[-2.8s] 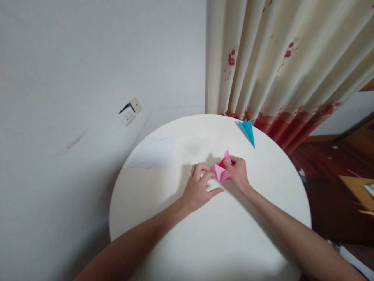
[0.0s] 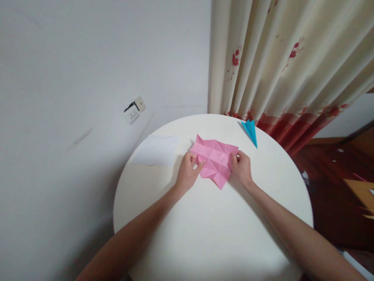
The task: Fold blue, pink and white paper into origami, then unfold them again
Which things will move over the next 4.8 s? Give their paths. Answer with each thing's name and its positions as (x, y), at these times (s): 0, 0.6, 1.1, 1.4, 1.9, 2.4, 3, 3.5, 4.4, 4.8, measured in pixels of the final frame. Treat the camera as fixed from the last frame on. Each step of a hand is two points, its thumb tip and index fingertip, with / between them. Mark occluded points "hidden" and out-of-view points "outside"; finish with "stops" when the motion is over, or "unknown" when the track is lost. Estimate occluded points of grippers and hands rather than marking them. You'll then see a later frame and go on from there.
pink paper sheet: (214, 159) (218, 160) (194, 172) (163, 155) (152, 148) (157, 152) (158, 149) stops
blue paper sheet: (251, 131) (251, 131) (251, 131) (251, 131) (251, 131) (251, 131) (251, 131) (253, 130) (204, 145) (217, 145)
left hand: (202, 163)/(196, 161) (194, 170)/(191, 157) (175, 173)/(175, 161) (145, 159)/(146, 144) (143, 153)/(145, 140) (156, 148)/(159, 141) (160, 147)/(162, 139) (197, 155)/(201, 151) (212, 162)/(210, 163) (209, 161)/(209, 158)
right hand: (232, 153)/(230, 158) (240, 148)/(237, 153) (214, 155)/(213, 160) (185, 142)/(183, 144) (167, 140)/(166, 133) (154, 158)/(159, 146) (221, 152)/(217, 150) (257, 141)/(255, 140) (214, 160)/(216, 165) (213, 164)/(218, 164)

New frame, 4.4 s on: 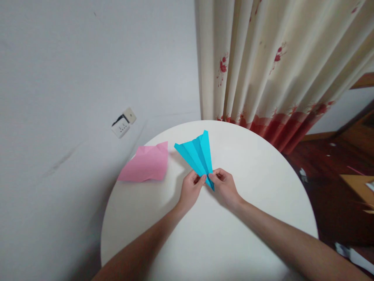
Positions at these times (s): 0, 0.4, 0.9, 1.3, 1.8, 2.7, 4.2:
blue paper sheet: (198, 156) (211, 155) (220, 156) (215, 154) (213, 153) (211, 151) (204, 159)
left hand: (207, 175)/(205, 176) (204, 174)/(204, 171) (205, 176)/(209, 174) (197, 169)/(191, 159) (200, 173)/(193, 156) (192, 166)/(192, 165) (189, 166)/(186, 167)
right hand: (209, 173)/(212, 178) (208, 178)/(214, 177) (208, 177)/(212, 180) (209, 174)/(212, 181) (211, 175)/(209, 172) (214, 169)/(219, 172) (215, 174)/(211, 171)

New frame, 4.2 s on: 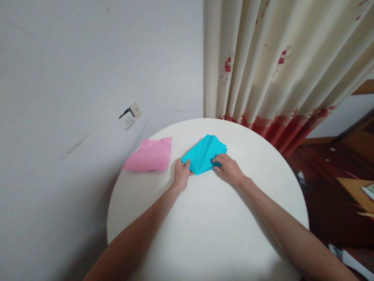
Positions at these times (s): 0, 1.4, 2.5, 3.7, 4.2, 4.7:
blue paper sheet: (205, 154) (218, 157) (201, 185) (152, 156) (151, 158) (145, 156)
left hand: (191, 159)/(188, 160) (191, 156)/(187, 161) (187, 163)/(187, 160) (153, 142)/(154, 138) (166, 153)/(164, 145) (163, 145)/(162, 137)
right hand: (215, 167)/(212, 164) (246, 146)/(243, 149) (217, 162)/(215, 157) unknown

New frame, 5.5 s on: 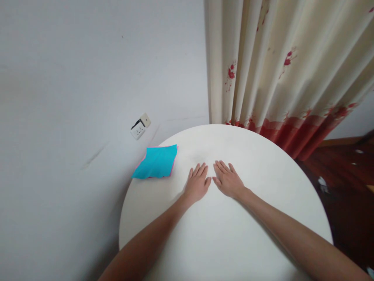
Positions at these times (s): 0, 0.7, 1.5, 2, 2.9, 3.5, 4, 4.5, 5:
blue paper sheet: (157, 162) (156, 163) (155, 162) (192, 183) (216, 193) (217, 199) (214, 187) stops
left hand: (210, 178)/(209, 167) (174, 166)/(168, 160) (165, 170)/(164, 161) (209, 182)/(210, 170) (206, 182)/(208, 174) (210, 186)/(208, 173) (211, 181)/(208, 168) (196, 176)/(197, 165) (208, 184)/(209, 171)
right hand: (214, 177)/(214, 164) (223, 173)/(218, 168) (224, 174)/(219, 169) (231, 165)/(226, 160) (209, 185)/(208, 171) (217, 180)/(218, 170) (212, 179)/(210, 167) stops

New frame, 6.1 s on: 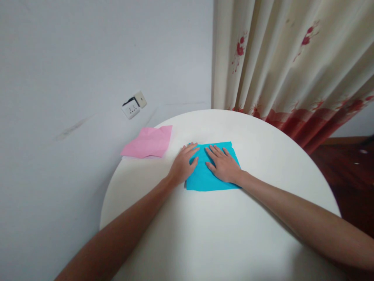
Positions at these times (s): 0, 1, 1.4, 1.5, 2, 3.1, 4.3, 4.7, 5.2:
left hand: (197, 157)/(201, 148) (204, 170)/(204, 154) (201, 165)/(203, 164) (200, 160)/(201, 161) (183, 146)/(183, 153) (205, 169)/(208, 157) (207, 170)/(208, 156) (208, 171)/(208, 156) (206, 169)/(205, 155)
right hand: (206, 163)/(206, 149) (205, 172)/(203, 154) (210, 162)/(211, 164) (211, 159)/(213, 162) (222, 146)/(224, 149) (218, 155)/(216, 151) (207, 166)/(205, 152) stops

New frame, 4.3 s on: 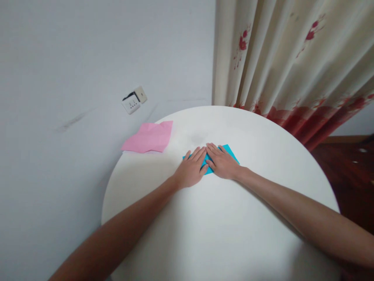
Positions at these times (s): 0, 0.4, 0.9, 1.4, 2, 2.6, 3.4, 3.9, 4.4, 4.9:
left hand: (207, 165)/(208, 151) (207, 166)/(208, 151) (206, 164)/(205, 150) (206, 164)/(205, 150) (207, 164)/(206, 150) (206, 166)/(200, 151) (207, 166)/(207, 152) stops
right hand: (207, 161)/(205, 148) (206, 161)/(206, 148) (208, 160)/(204, 149) (211, 157)/(210, 146) (216, 151)/(214, 139) (207, 160)/(206, 147) (206, 162)/(205, 148) (213, 158)/(212, 145) (219, 149)/(216, 138) (208, 160)/(206, 148)

